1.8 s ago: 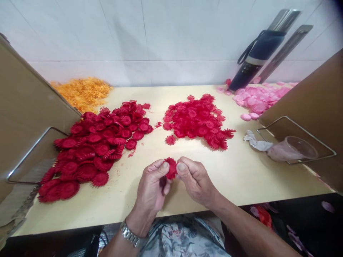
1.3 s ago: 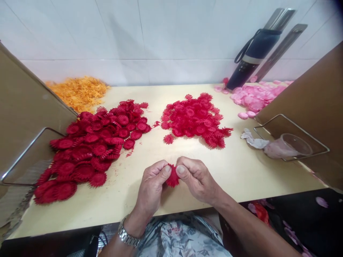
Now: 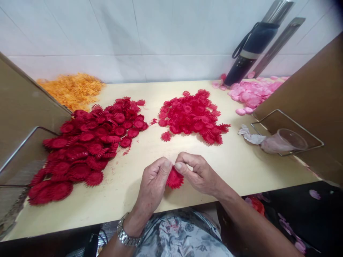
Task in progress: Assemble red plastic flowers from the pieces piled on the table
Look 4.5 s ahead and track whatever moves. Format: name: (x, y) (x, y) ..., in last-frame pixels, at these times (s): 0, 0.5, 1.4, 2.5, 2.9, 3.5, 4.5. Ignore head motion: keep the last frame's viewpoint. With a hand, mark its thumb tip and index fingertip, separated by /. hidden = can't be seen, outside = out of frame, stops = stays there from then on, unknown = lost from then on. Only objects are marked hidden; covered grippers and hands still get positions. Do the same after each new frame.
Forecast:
stack of red fringed flower pieces: (174, 178) (174, 171) (175, 169) (191, 160) (196, 157) (187, 162) (176, 165)
left hand: (170, 162)/(169, 178) (171, 165)/(168, 179) (176, 169)/(174, 178) unknown
right hand: (177, 164)/(184, 175) (181, 158)/(185, 175) (181, 158)/(184, 169) (287, 142)/(287, 133) (293, 141)/(289, 133) (196, 177)/(185, 165) (181, 147)/(170, 143)

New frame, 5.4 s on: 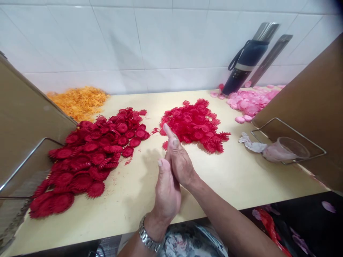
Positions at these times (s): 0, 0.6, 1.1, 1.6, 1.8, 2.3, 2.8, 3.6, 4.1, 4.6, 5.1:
stack of red fringed flower pieces: (172, 168) (169, 163) (162, 163) hidden hidden hidden (167, 160) (175, 182) (182, 180) (179, 179) (174, 173)
left hand: (159, 155)/(181, 142) (155, 152)/(173, 153) (152, 152)/(166, 152) (141, 154)/(162, 137) (156, 163)/(179, 143) (147, 159)/(174, 142) (159, 156)/(164, 148) (179, 169)/(180, 177) (181, 172)/(189, 172) (182, 177)/(184, 168) (179, 171)/(177, 165)
right hand: (172, 140)/(164, 121) (174, 136)/(161, 140) (161, 137)/(149, 134) (160, 157)/(157, 132) (174, 135)/(171, 114) (170, 142)/(164, 122) (180, 146)/(174, 134) (184, 173)/(180, 175) (182, 178)/(185, 182) (188, 169)/(183, 172) (189, 149)/(187, 154)

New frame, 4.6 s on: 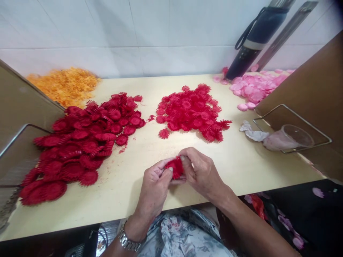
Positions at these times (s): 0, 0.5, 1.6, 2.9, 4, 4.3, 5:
stack of red fringed flower pieces: (175, 168) (169, 162) (176, 163) (172, 166) (169, 161) (171, 162) (177, 143)
red fringed flower piece: hidden (186, 146) (189, 135) (189, 135) hidden hidden hidden
left hand: (177, 166)/(180, 157) (174, 160)/(173, 154) (173, 159)/(184, 161) (172, 163)/(178, 162) (168, 158)/(171, 157) (173, 159)/(176, 157) (174, 138)/(182, 139)
right hand: (184, 158)/(179, 161) (186, 137)/(184, 142) (170, 168)/(172, 168) (186, 147)/(181, 154) (192, 135)/(187, 127) (171, 161)/(172, 164) (174, 145)/(177, 137)

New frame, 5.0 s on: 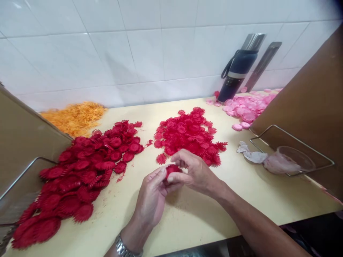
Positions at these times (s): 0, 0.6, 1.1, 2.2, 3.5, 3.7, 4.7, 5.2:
left hand: (169, 168)/(177, 168) (168, 164)/(172, 168) (174, 170)/(177, 167) (170, 168)/(171, 166) (170, 170)/(176, 171) (173, 171)/(175, 168) (173, 171)/(174, 168) (170, 170)/(170, 171)
right hand: (170, 175)/(173, 166) (194, 147)/(185, 139) (172, 169)/(171, 171) (195, 148)/(185, 143) (168, 171)/(170, 172) (172, 167)/(169, 171) (173, 166)/(171, 172) (189, 150)/(184, 153)

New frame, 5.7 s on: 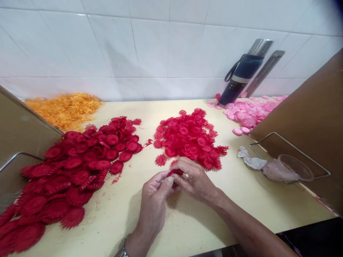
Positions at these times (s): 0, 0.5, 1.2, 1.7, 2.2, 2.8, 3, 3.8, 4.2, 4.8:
stack of red fringed flower pieces: (175, 176) (171, 177) (173, 176) (169, 175) (173, 176) (175, 177) (176, 176) (170, 176) (166, 172) (171, 178)
left hand: (176, 176)/(178, 172) (172, 173)/(172, 173) (174, 175)/(175, 175) (170, 172)/(171, 172) (171, 173)/(173, 168) (175, 175)/(178, 173) (175, 176)/(179, 173) (168, 171)/(171, 170) (163, 168)/(164, 171) (168, 172)/(172, 173)
right hand: (172, 173)/(170, 176) (203, 154)/(188, 144) (177, 169)/(172, 175) (192, 153)/(189, 145) (172, 178)/(169, 174) (175, 172)/(172, 175) (171, 177)/(174, 176) (182, 170)/(167, 168) (202, 141)/(192, 131) (169, 173)/(168, 176)

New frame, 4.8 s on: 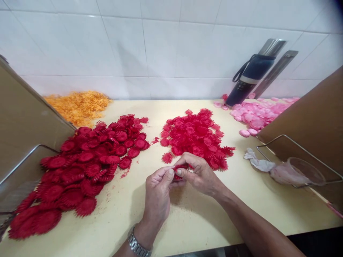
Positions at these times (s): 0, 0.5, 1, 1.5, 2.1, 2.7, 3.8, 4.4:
left hand: (176, 168)/(179, 169) (175, 167)/(178, 171) (176, 168)/(177, 172) (169, 164)/(171, 173) (171, 164)/(174, 172) (172, 165)/(174, 173) (174, 168)/(181, 173) (170, 165)/(172, 168)
right hand: (176, 169)/(176, 172) (173, 172)/(172, 170) (181, 166)/(171, 165) (194, 154)/(184, 152) (183, 160)/(182, 157) (179, 166)/(171, 169) (175, 170)/(179, 172) (182, 165)/(171, 162)

